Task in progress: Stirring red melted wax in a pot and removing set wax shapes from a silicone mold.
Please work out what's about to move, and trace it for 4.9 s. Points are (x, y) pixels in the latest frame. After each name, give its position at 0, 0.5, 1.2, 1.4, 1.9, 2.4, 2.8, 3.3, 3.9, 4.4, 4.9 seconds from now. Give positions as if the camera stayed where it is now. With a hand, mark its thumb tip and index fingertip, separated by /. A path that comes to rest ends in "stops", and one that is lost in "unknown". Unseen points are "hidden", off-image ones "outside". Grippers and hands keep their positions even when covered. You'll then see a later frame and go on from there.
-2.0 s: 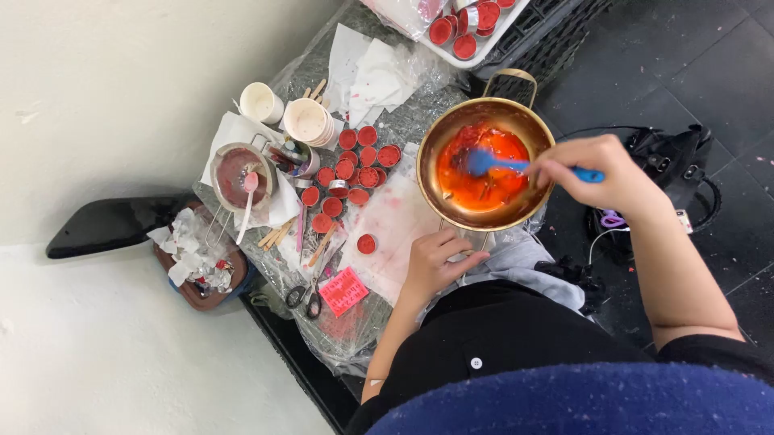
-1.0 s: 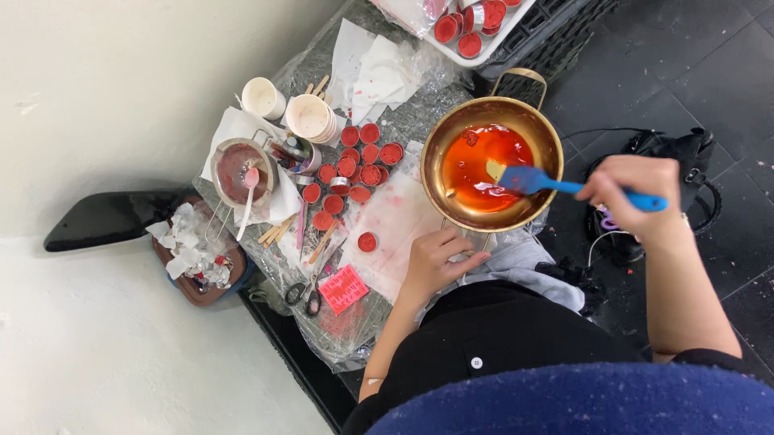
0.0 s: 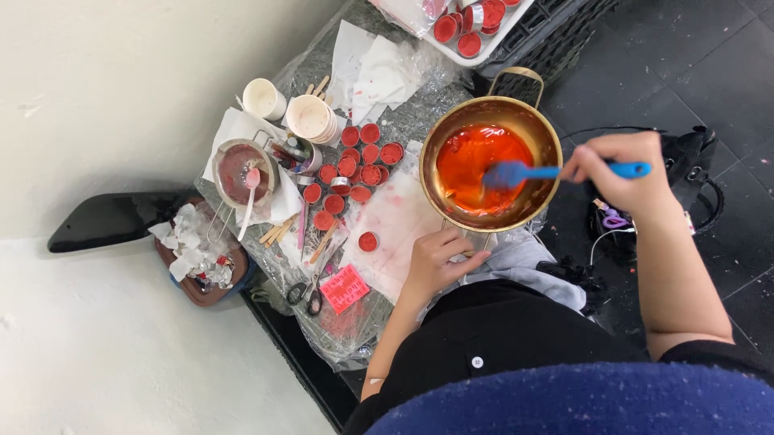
blue silicone spatula: (564, 173) (532, 185) (529, 186) (529, 194) (531, 186) (566, 166) (556, 184) (533, 210) (532, 213) (533, 210) (542, 203)
left hand: (485, 254)/(466, 257) (487, 254)/(468, 254) (487, 255)/(467, 255) (485, 253)/(464, 254) (485, 253)/(466, 254) (472, 248)/(457, 244) (460, 243)/(453, 235) (482, 193)/(481, 174) (471, 187)/(471, 180) (457, 195)/(464, 186) (459, 250)/(450, 243)
right hand: (576, 151)/(568, 165) (542, 183)/(538, 188) (538, 228)/(536, 217) (542, 222)/(538, 218) (546, 204)/(545, 215) (637, 166)/(594, 183) (623, 197)/(581, 198) (543, 252)/(546, 233) (538, 254)/(542, 235) (542, 251)/(547, 231) (562, 188)/(561, 193)

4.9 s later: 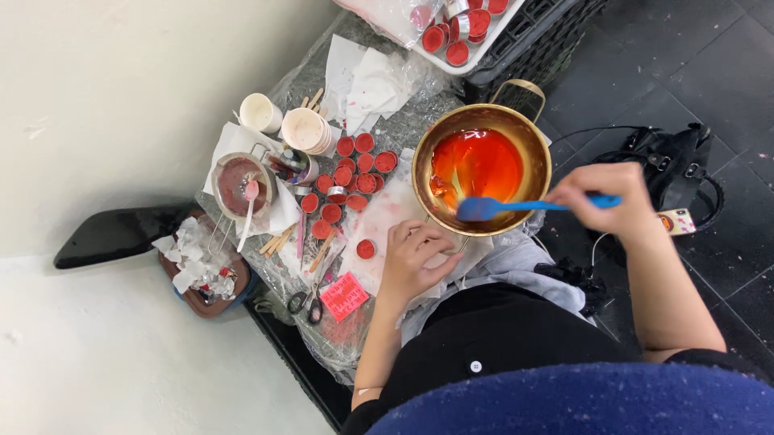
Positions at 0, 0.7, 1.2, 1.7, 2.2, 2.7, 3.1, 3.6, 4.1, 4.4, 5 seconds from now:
blue silicone spatula: (538, 205) (539, 188) (521, 182) (507, 222) (522, 199) (489, 218) (493, 185) (491, 182) (513, 186) (512, 196) (532, 189)
left hand: (457, 254)/(448, 247) (459, 252)/(452, 255) (462, 252)/(452, 259) (463, 254)/(452, 260) (465, 254)/(454, 261) (472, 255)/(459, 263) (471, 254)/(462, 260) (473, 256)/(464, 260) (474, 256)/(463, 260) (472, 255)/(462, 261) (476, 255)/(468, 259)
right hand: (558, 190)/(557, 196) (563, 175)/(556, 181) (536, 184)/(543, 188) (517, 230)/(520, 228) (546, 187)/(536, 200) (507, 227)/(497, 228) (506, 203)/(503, 199) (500, 202)/(502, 197) (525, 185)/(521, 188) (527, 195)/(524, 206) (541, 205)/(542, 205)

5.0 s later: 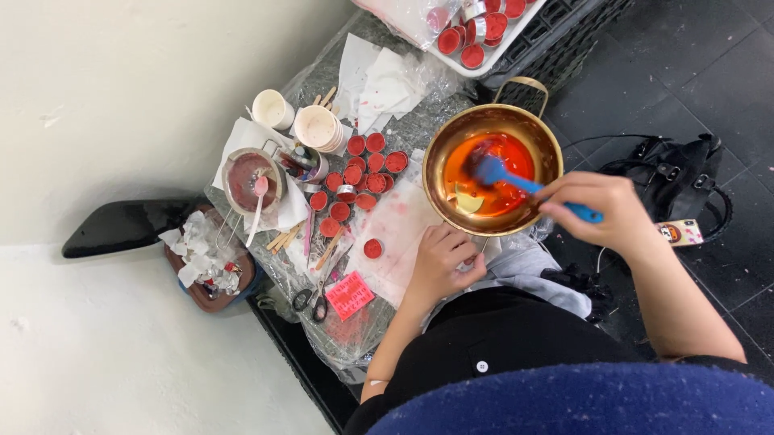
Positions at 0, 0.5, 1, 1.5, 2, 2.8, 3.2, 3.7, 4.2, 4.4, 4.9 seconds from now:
blue silicone spatula: (538, 190) (570, 195) (529, 202) (571, 178) (542, 204) (575, 173) (542, 175) (554, 195) (584, 164) (589, 158) (601, 168)
right hand: (546, 206)/(548, 207) (593, 181)/(587, 201) (541, 207)/(538, 204) (599, 160)/(587, 187) (562, 187)/(563, 208) (614, 152)/(593, 180) (559, 178)/(556, 191) (589, 163)/(575, 195) (663, 140)/(615, 172) (650, 153)/(633, 149) (659, 175)/(637, 171)

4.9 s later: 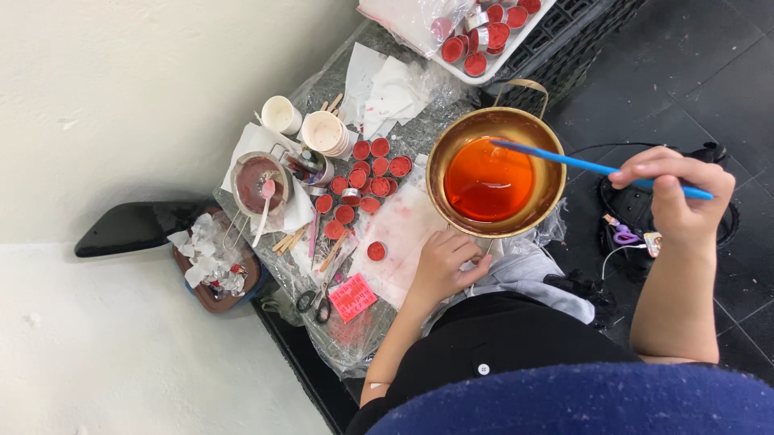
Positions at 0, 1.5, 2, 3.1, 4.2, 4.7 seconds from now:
blue silicone spatula: (601, 169) (537, 203) (566, 204) (570, 199) (572, 208) (562, 210)
red tealight candle: (376, 251) (376, 251) (376, 251) hidden (340, 192) (341, 183)
left hand: (489, 258)/(474, 262) (480, 256)/(468, 258) (480, 257)/(468, 259) (408, 252)/(374, 228) (353, 196)/(333, 178) (439, 251)/(415, 207)
right hand: (659, 176)/(637, 172) (569, 203)/(556, 215) (598, 180)/(591, 211) (631, 219)/(595, 225) (624, 226)/(594, 233) (633, 258)/(593, 241)

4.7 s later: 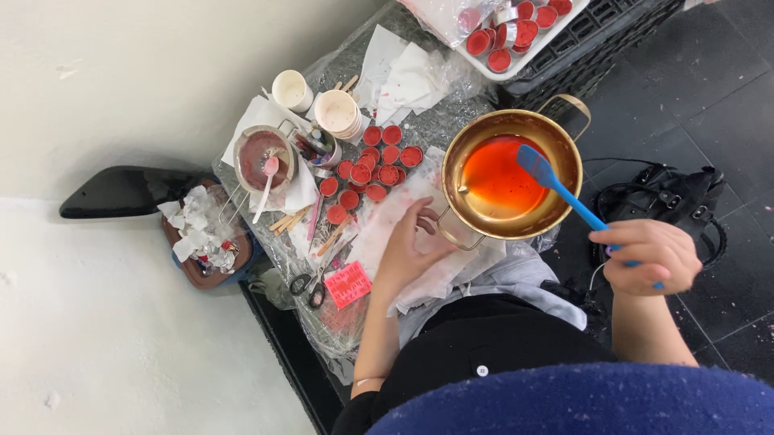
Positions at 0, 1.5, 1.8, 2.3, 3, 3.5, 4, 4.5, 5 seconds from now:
blue silicone spatula: (589, 217) (534, 162) stops
gold two-handled pot: (512, 174) (509, 152) (513, 157) (512, 160) (486, 153) stops
pink silicone mold: (347, 284) (347, 284) (347, 284) (347, 284) (347, 284) (352, 288) (369, 272) (378, 242) (380, 258)
left hand: (454, 248)/(434, 200) (442, 203)/(426, 165) (445, 202)/(435, 181) (448, 207)/(434, 193) (365, 248)/(351, 238) (356, 272)/(334, 266) (359, 248)/(351, 239) (374, 227)/(367, 214) (384, 227)/(381, 220)
right hand: (664, 270)/(618, 251) (573, 222)/(586, 223) (525, 212)/(527, 210) (522, 223)/(544, 215) (527, 230)/(539, 229) (430, 263)/(432, 256) (397, 234)/(386, 228) (397, 205)/(391, 203) (389, 224)/(383, 222)

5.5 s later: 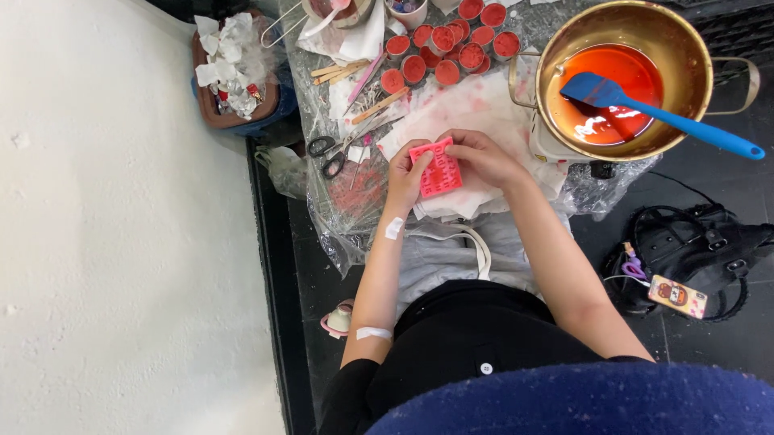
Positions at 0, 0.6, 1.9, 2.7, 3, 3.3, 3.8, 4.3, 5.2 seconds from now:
pink silicone mold: (435, 168) (431, 166) (434, 161) (434, 161) (432, 158) (412, 149) (410, 146) (430, 154) (452, 157)
left hand: (430, 153)/(432, 148) (426, 152)/(429, 144) (434, 148)/(432, 140) (433, 148)/(432, 140) (430, 147)/(429, 141) (402, 142)/(404, 134) (392, 143)/(392, 134) (425, 148)/(414, 128) (432, 153)/(431, 142)
right hand: (446, 149)/(436, 148) (443, 148)/(445, 127) (444, 142)/(444, 135) (445, 141)/(445, 136) (455, 129)/(453, 127) (458, 126)/(460, 124) (458, 132)/(456, 122) (448, 141)/(447, 131) (454, 157)/(453, 133)

